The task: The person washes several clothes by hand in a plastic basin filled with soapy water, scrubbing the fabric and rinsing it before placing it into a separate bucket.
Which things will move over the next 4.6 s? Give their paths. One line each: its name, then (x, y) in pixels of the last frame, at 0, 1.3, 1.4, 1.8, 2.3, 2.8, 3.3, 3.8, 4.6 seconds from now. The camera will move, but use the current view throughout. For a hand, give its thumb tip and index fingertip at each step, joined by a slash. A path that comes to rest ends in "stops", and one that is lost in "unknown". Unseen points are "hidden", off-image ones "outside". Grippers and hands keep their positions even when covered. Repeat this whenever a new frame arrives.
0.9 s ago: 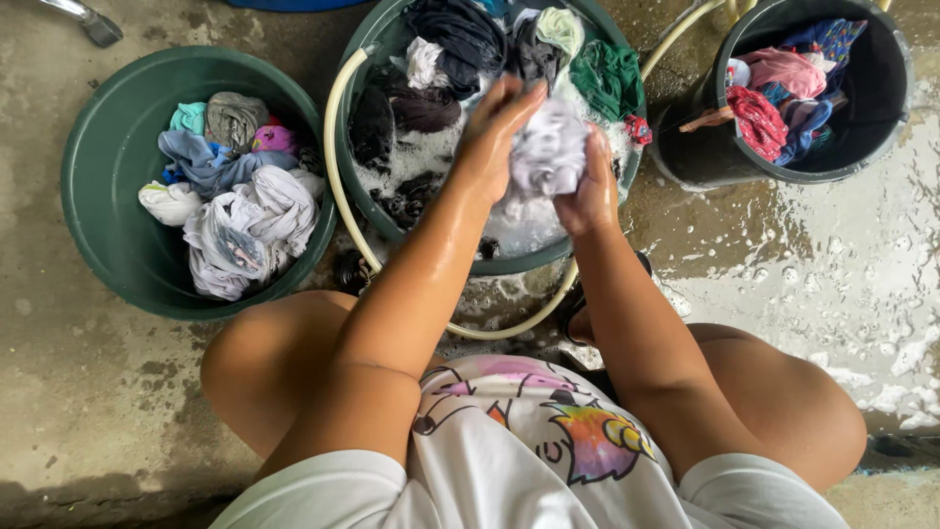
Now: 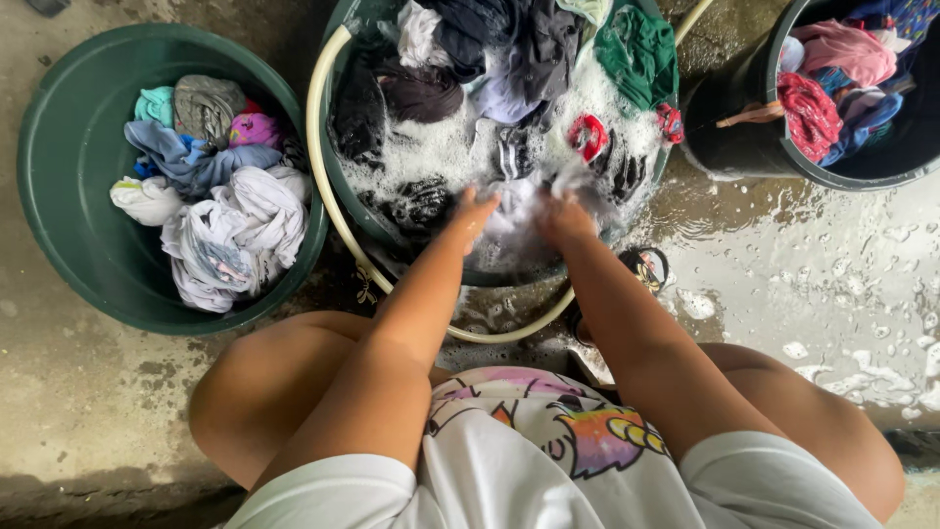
white garment with gray print: (517, 210) (530, 210) (550, 211) (504, 210) (499, 212) (339, 200) (259, 230) (244, 235) (244, 235)
black garment: (419, 206) (419, 206) (419, 206) (419, 206) (419, 206) (419, 206) (419, 206) (525, 192) (512, 220)
left hand: (496, 192)/(472, 184) (536, 199)/(519, 191) (575, 179)/(558, 166) (491, 109)/(503, 118) (509, 109)/(524, 130) (436, 85)/(411, 70) (307, 183)/(278, 168) (454, 218)/(458, 190) (527, 178)/(517, 171)
right hand: (569, 201)/(580, 194) (527, 235)/(553, 199) (525, 213)/(541, 186) (550, 191)/(550, 95) (594, 112)/(560, 111) (524, 138)/(518, 136) (494, 199)/(499, 183) (621, 149)/(622, 142) (541, 213)/(552, 199)

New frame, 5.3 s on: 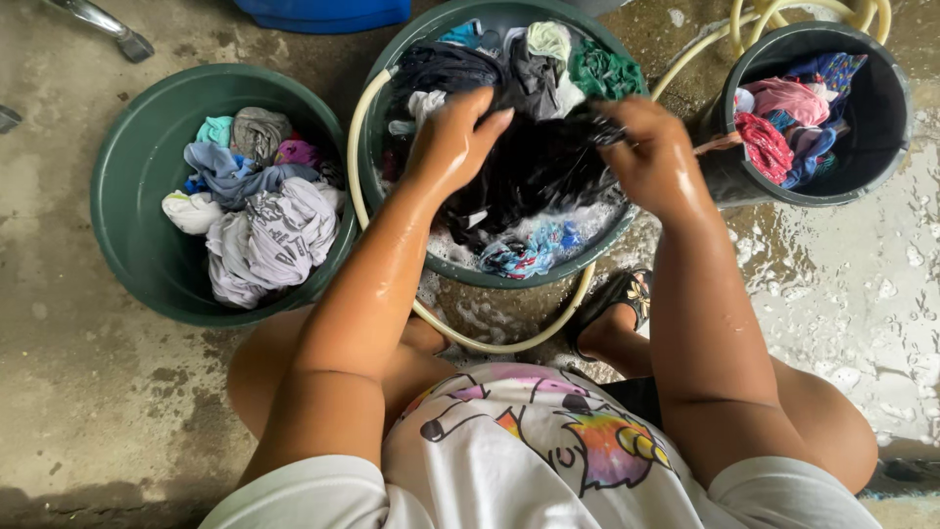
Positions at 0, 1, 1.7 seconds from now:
black garment: (529, 169) (522, 210) (603, 166)
left hand: (508, 121)/(490, 112) (491, 250)/(484, 226) (531, 203)/(525, 186)
right hand: (609, 150)/(598, 116) (559, 227)/(553, 227) (683, 110)/(649, 106)

